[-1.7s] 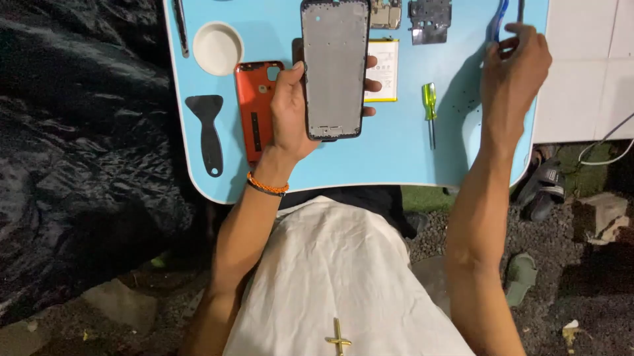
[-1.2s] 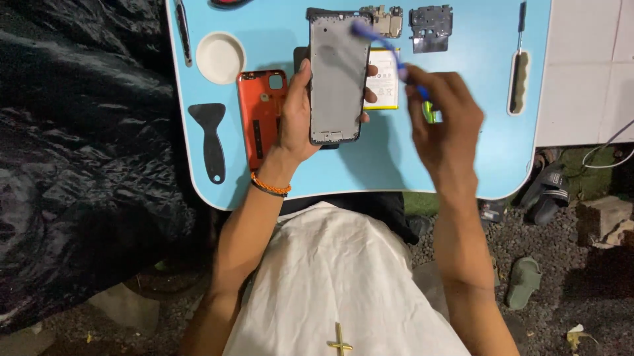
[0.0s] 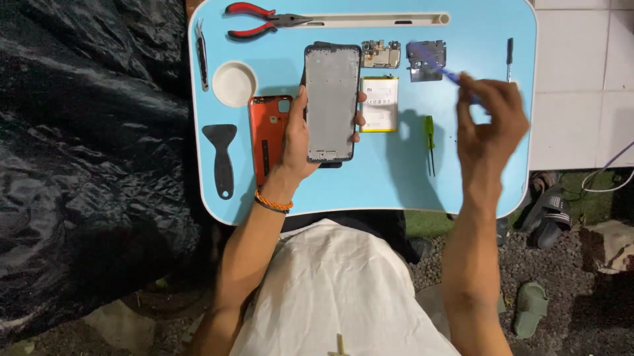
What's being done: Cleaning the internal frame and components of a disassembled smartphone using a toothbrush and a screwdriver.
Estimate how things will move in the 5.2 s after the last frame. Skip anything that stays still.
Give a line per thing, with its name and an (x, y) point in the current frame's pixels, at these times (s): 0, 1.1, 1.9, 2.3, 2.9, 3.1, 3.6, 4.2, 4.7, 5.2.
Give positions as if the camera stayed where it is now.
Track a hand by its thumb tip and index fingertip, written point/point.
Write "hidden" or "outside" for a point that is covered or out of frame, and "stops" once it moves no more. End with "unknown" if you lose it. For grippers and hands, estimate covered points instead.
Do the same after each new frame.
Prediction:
gray smartphone internal frame: (332, 103) (343, 109) (335, 100) (343, 107) (336, 103) (331, 101) (335, 102) stops
blue toothbrush: (456, 78) (376, 78) (362, 149) (375, 94) (368, 164) (366, 159) (374, 158) (410, 100) (401, 123) (373, 157)
left hand: (305, 85)/(354, 85) (315, 90)/(365, 94) (305, 82)/(351, 78) (316, 85)/(359, 86) (303, 84)/(349, 80) (300, 83)/(347, 77) (304, 85)/(349, 77) (309, 87)/(350, 81) (307, 84)/(349, 77) (309, 84)/(357, 79)
right hand: (461, 87)/(458, 78) (387, 84)/(383, 74) (371, 159)/(364, 156) (385, 100)/(383, 103) (379, 169)/(371, 167) (378, 165)/(369, 161) (382, 162)/(374, 157) (418, 108)/(413, 98) (409, 131)/(404, 124) (382, 165)/(375, 156)

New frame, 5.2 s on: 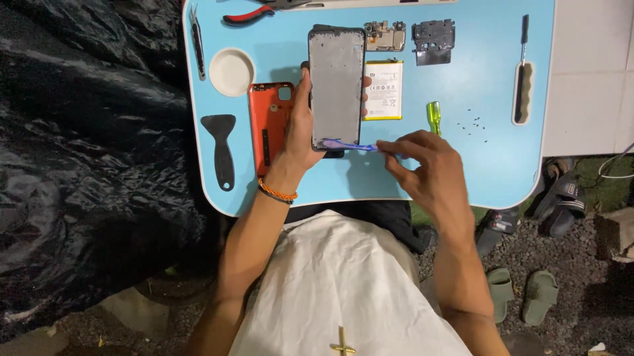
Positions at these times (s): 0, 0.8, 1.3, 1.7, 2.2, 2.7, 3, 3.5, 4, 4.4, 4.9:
blue toothbrush: (375, 147) (414, 72) (408, 70) (389, 69) (386, 137) (375, 149) (411, 88) (446, 94) (505, 54) (486, 52) (481, 60)
left hand: (306, 71)/(358, 65) (310, 73)/(360, 75) (311, 74)/(362, 81) (311, 71)/(364, 80) (293, 70)/(345, 65) (299, 70)/(351, 65) (312, 76)/(361, 76) (306, 72)/(353, 66) (305, 72)/(344, 62) (302, 73)/(347, 65) (316, 70)/(350, 63)
right hand: (384, 156)/(377, 146) (426, 83)/(422, 69) (419, 81)/(415, 68) (401, 82)/(397, 67) (394, 146)/(391, 142) (382, 158)/(375, 153) (419, 98)/(412, 88) (449, 105)/(448, 92) (498, 75)/(498, 71) (482, 70)/(487, 67) (466, 83)/(464, 74)

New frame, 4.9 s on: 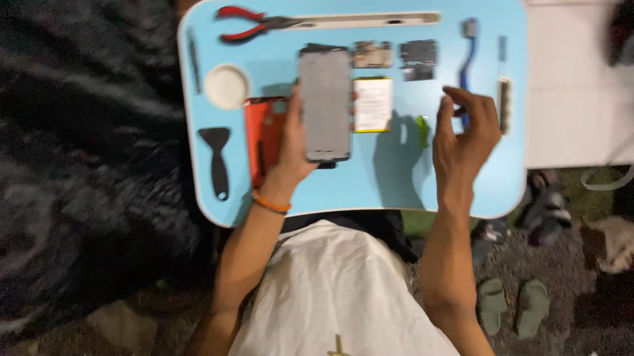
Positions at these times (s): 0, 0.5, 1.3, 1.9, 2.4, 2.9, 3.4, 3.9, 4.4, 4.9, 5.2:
gray smartphone internal frame: (326, 105) (316, 109) (329, 117) (318, 120) (328, 102) (340, 83) (348, 88) (345, 86) stops
left hand: (304, 86)/(337, 79) (292, 93)/(340, 93) (332, 97)/(332, 82) (314, 67)/(326, 60) (337, 73)/(339, 44) (354, 121)/(344, 73) (339, 129)/(347, 104) (340, 142)/(347, 115) (339, 150)/(342, 116) (345, 154)/(350, 139) (344, 154)/(347, 127)
right hand: (445, 97)/(443, 88) (306, 165)/(323, 139) (335, 162)/(337, 156) (326, 175)/(328, 166) (325, 164)/(333, 164) (381, 86)/(391, 42) (352, 36)/(346, 8) (352, 2)/(321, 20) outside/(329, 31) (345, 2)/(330, 36) (344, 8)/(326, 36)

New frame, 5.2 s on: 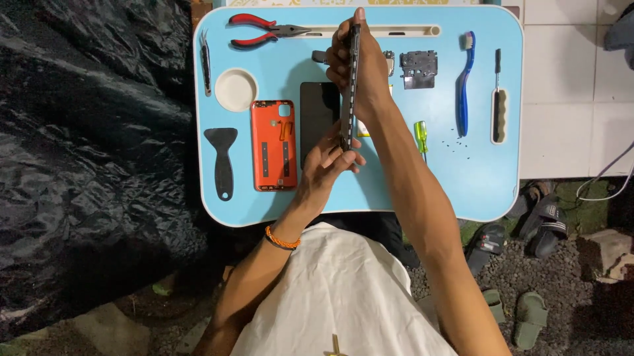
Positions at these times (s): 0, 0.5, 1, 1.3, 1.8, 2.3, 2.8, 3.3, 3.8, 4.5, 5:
gray smartphone internal frame: (352, 86) (352, 89) (348, 92) (348, 91) (342, 84) (353, 88) (347, 89) (348, 96) (346, 130) (341, 149) (338, 148)
left hand: (353, 152)/(355, 128) (354, 154)/(357, 129) (348, 154)/(349, 126) (348, 155)/(354, 131) (344, 152)/(350, 128) (348, 156)/(344, 118) (345, 155)/(342, 118) (346, 160)/(348, 126) (339, 174)/(344, 153) (318, 142)/(341, 133) (314, 134)/(346, 134)
right hand: (359, 14)/(340, 40) (359, 16)/(342, 43) (366, 28)/(338, 28) (356, 34)/(339, 36) (382, 56)/(383, 79) (396, 81)/(399, 90) (379, 81)/(384, 89) (360, 60)/(364, 15) (357, 86)/(342, 70) (361, 103)/(340, 85) (367, 99)/(344, 89)

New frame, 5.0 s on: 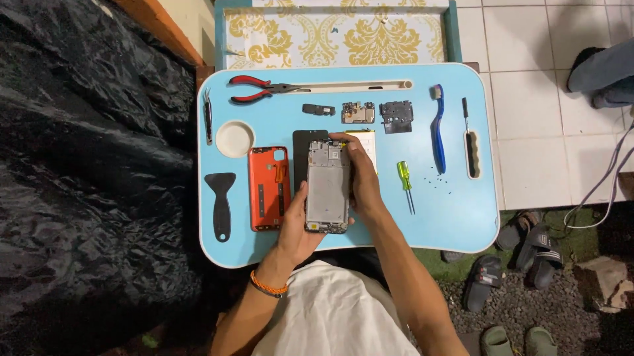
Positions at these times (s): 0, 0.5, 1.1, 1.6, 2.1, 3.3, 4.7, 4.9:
gray smartphone internal frame: (328, 186) (326, 185) (329, 186) (329, 179) (331, 168) (325, 174) (319, 127) (319, 127)
small yellow-green screwdriver: (406, 185) (406, 185) (406, 185) (406, 185) (406, 185) (406, 185) (364, 190) (359, 190)
left hand: (305, 175)/(334, 173) (307, 176)/(335, 174) (308, 182)/(333, 176) (306, 186)/(346, 176) (308, 193)/(348, 187) (302, 177)/(344, 170) (330, 173)/(335, 127) (332, 173)/(338, 130)
right hand: (351, 143)/(331, 134) (351, 148)/(333, 135) (352, 147)/(333, 135) (351, 134)/(331, 132) (354, 124)/(334, 117) (353, 139)/(337, 118) (379, 202)/(377, 189) (373, 200)/(369, 189)

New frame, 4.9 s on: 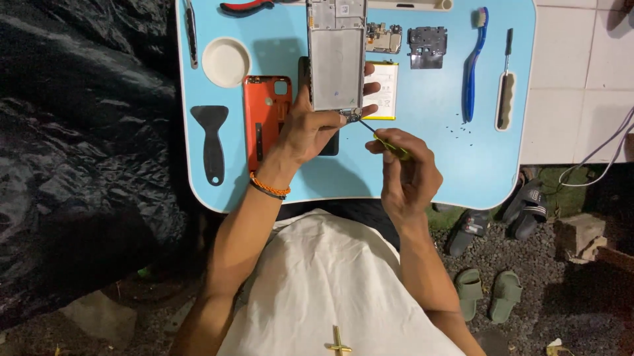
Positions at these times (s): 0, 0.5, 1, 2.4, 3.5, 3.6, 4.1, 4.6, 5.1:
small yellow-green screwdriver: (383, 141) (385, 138) (385, 139) (380, 136) (373, 133) (375, 126) (372, 130) stops
left hand: (348, 118)/(361, 62) (348, 116)/(358, 60) (348, 118)/(359, 62) (345, 121)/(356, 64) (347, 124)/(344, 64) (345, 123)/(343, 61) (346, 126)/(339, 57) (343, 125)/(340, 62) (343, 123)/(335, 56)
right hand: (395, 154)/(392, 140) (395, 151)/(392, 137) (395, 149)/(394, 136) (397, 141)/(380, 132) (378, 137)/(374, 130) (389, 136)/(384, 120) (386, 137)/(374, 128) (369, 144)/(375, 132) (374, 135)/(378, 123)

